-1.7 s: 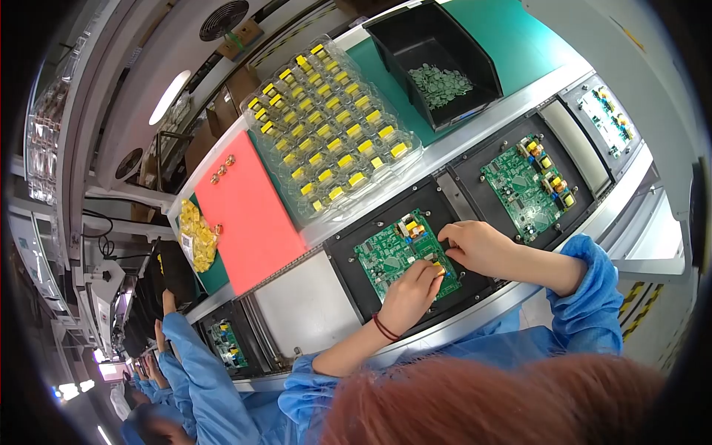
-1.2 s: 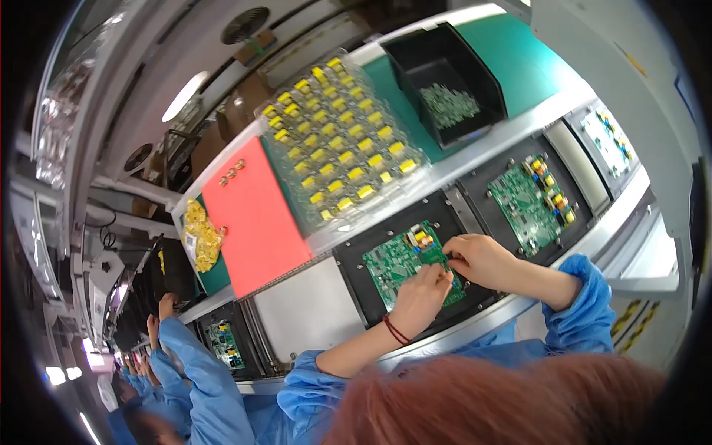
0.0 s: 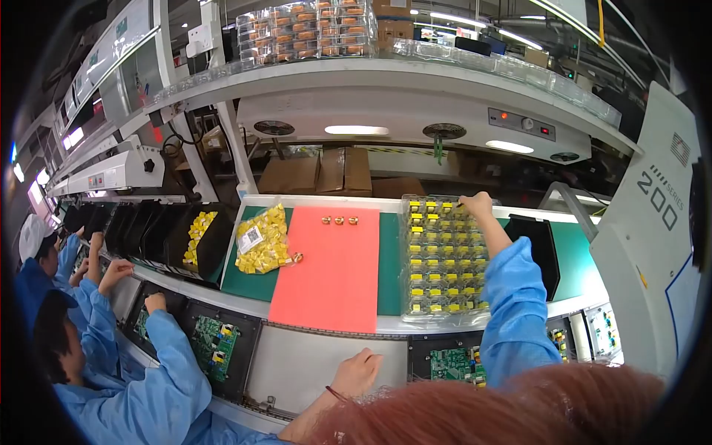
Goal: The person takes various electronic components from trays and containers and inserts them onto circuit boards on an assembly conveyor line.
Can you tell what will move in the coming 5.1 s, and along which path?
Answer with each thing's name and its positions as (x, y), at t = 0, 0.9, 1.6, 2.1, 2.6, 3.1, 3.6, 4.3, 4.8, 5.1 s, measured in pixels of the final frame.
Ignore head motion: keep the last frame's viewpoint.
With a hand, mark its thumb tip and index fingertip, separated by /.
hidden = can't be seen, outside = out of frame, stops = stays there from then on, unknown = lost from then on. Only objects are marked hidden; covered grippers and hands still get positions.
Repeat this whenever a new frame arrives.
yellow transformer: (461, 205) (498, 371) (503, 367) (506, 365) (519, 362) stops
yellow transformer: (432, 218) (432, 218) (432, 218) (432, 218) (432, 218) (431, 216) (519, 358) (516, 393) (520, 392) (532, 384)
left hand: (377, 364)/(380, 360) (382, 368)/(385, 364) (382, 369)/(385, 366) (379, 369)/(382, 367) (382, 376)/(384, 374) (375, 373)/(375, 372) (377, 371)/(379, 369) stops
right hand: (459, 199)/(470, 205) (489, 369)/(502, 368) (495, 373)/(495, 362) (497, 373)/(497, 362) (473, 313)/(475, 309) (427, 215)/(440, 218) (523, 354)/(516, 350) (515, 399)/(517, 386) (518, 399)/(518, 388) (486, 396)/(483, 390)

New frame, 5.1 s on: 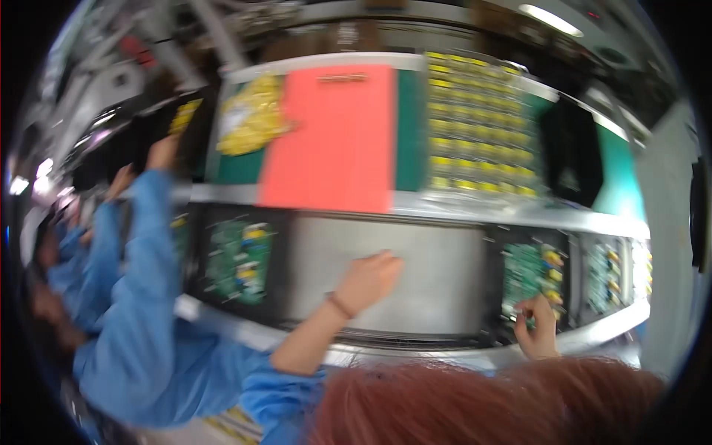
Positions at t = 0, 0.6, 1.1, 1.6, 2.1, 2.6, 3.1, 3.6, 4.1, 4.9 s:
copper wire coil: (289, 126) (289, 126) (289, 126) (289, 126) (300, 127) (272, 206) (244, 335) (260, 309) (268, 316) outside
left hand: (395, 274)/(398, 269) (318, 312)/(297, 292) (299, 286)/(298, 286) (381, 307)/(388, 302) (328, 139)/(325, 125) (303, 103)/(295, 91) (232, 338)/(229, 313) (259, 304)/(264, 288) (281, 311)/(286, 302) (256, 440)/(259, 431)
right hand: (521, 318)/(520, 310) (465, 310)/(459, 307) (461, 316)/(458, 314) (465, 308)/(461, 305) (498, 281)/(498, 272) (494, 277)/(493, 269) (464, 298)/(459, 295) (479, 437)/(469, 432) outside (468, 386)/(465, 385)

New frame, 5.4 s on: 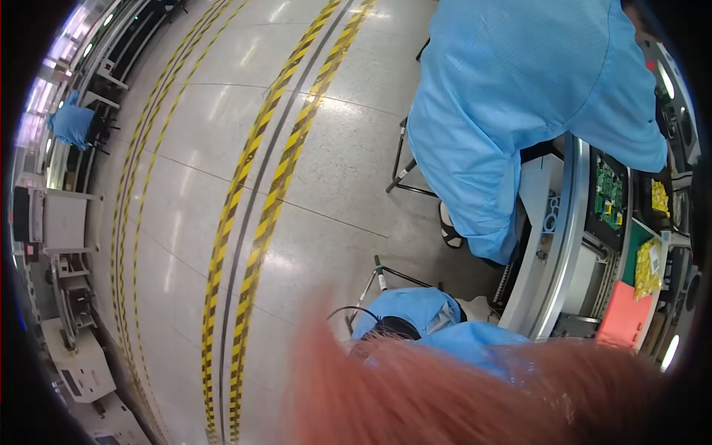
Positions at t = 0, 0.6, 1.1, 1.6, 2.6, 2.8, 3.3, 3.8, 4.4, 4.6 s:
copper wire coil: hidden hidden (602, 382) (564, 399) (551, 399) (549, 398) (538, 408) stops
small green disc component: hidden hidden (531, 424) (524, 427) (526, 429) (526, 428) (546, 419) (551, 410) stops
right hand: (470, 377)/(469, 372) (497, 410)/(502, 407) (530, 430)/(531, 429) (523, 430)/(524, 428) (525, 431)/(524, 432) (523, 432)/(524, 431) (544, 425)/(546, 422) (546, 414)/(551, 412) (543, 417)/(546, 415) (541, 419)/(544, 416)

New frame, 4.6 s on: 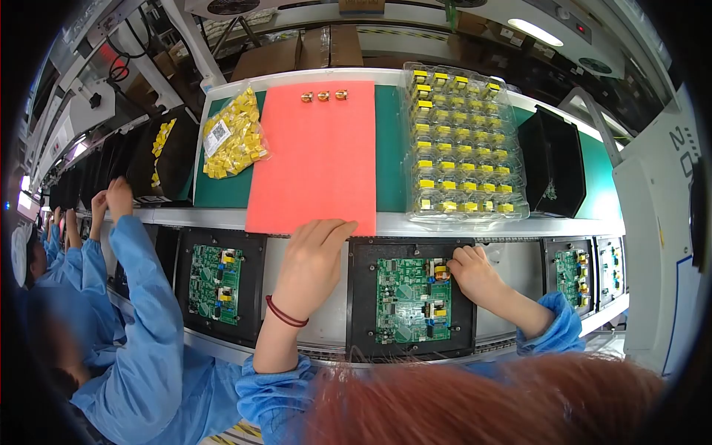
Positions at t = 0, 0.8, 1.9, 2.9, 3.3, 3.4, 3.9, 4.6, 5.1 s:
left hand: (333, 245)/(351, 226) (338, 240)/(346, 225) (328, 237)/(327, 222) unknown
right hand: (457, 275)/(452, 268) (459, 274)/(459, 270) (480, 190)/(473, 174) unknown

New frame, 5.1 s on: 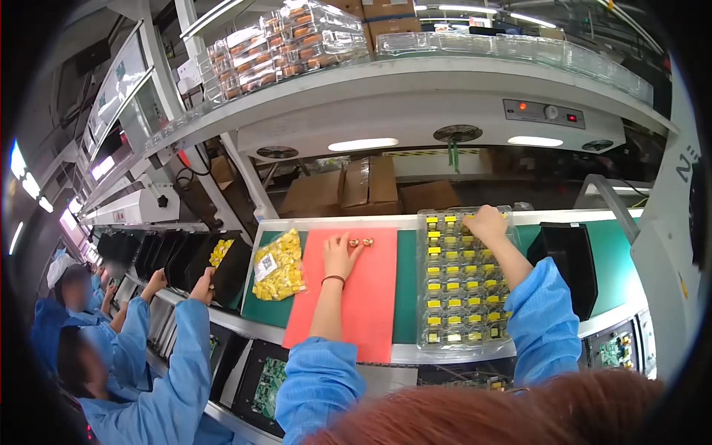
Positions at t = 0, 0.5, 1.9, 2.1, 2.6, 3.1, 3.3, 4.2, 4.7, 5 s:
yellow transformer: (468, 220) (547, 270) (558, 385) stops
copper wire coil: (339, 241) (344, 263) (525, 414) (527, 414) (537, 417) (541, 415) (541, 413) (548, 409) (547, 410) (557, 403)
copper wire coil: (353, 243) (340, 252) hidden hidden hidden hidden hidden hidden hidden hidden
small green disc component: hidden hidden hidden hidden (561, 287) (569, 297) (573, 345) (549, 405) (549, 401) (548, 399)
left hand: (361, 248)/(348, 235) (335, 243)/(342, 247) (523, 408)/(518, 407) (521, 416)/(518, 410) (530, 423)/(530, 417) (534, 422)/(534, 417) (532, 423)/(535, 415) (540, 419)/(544, 413) (541, 417)/(543, 410) (532, 411)/(538, 394)
right hand: (462, 219)/(479, 220) (558, 261)/(541, 262) (563, 309)/(564, 302) (551, 302)/(553, 295) (562, 292)/(562, 289) (570, 300)/(571, 297) (571, 346)/(571, 344) (549, 409)/(551, 404) (550, 405)/(551, 402) (549, 403)/(549, 401)

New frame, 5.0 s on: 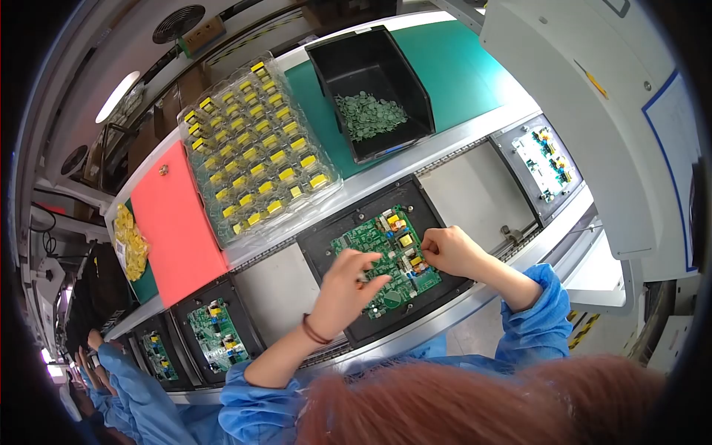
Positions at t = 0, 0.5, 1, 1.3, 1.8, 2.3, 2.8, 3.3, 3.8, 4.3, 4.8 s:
yellow transformer: (207, 105) (207, 105) (209, 107) (213, 104) (374, 179) (457, 264) (450, 278) (456, 265) hidden hidden hidden
copper wire coil: hidden (283, 295) (241, 317) (226, 314) (226, 312) (230, 310) (238, 307) (240, 305) (247, 302) stops
copper wire coil: (164, 170) (164, 170) (164, 170) (164, 170) (164, 170) (164, 170) (164, 170) (164, 170) (164, 170) (143, 218) (250, 330)
small green disc component: (423, 249) (378, 221) hidden hidden hidden hidden hidden hidden hidden hidden hidden
left hand: (386, 280)/(381, 258) (290, 303)/(282, 282) (237, 327)/(231, 316) (220, 323)/(211, 314) (218, 324)/(214, 317) (225, 319)/(220, 316) (232, 315)/(228, 312) (233, 315)/(232, 311) (164, 197)/(154, 185) (151, 213)/(150, 209) (251, 340)/(246, 331)
right hand: (426, 254)/(427, 251) (382, 223)/(382, 221) (206, 113)/(216, 105) (199, 100)/(217, 90) (377, 162)/(365, 163) (465, 278)/(462, 257) (458, 288)/(453, 269) (468, 275)/(457, 261) (453, 243)/(439, 232) (361, 116)/(356, 109) (369, 113)/(364, 105)

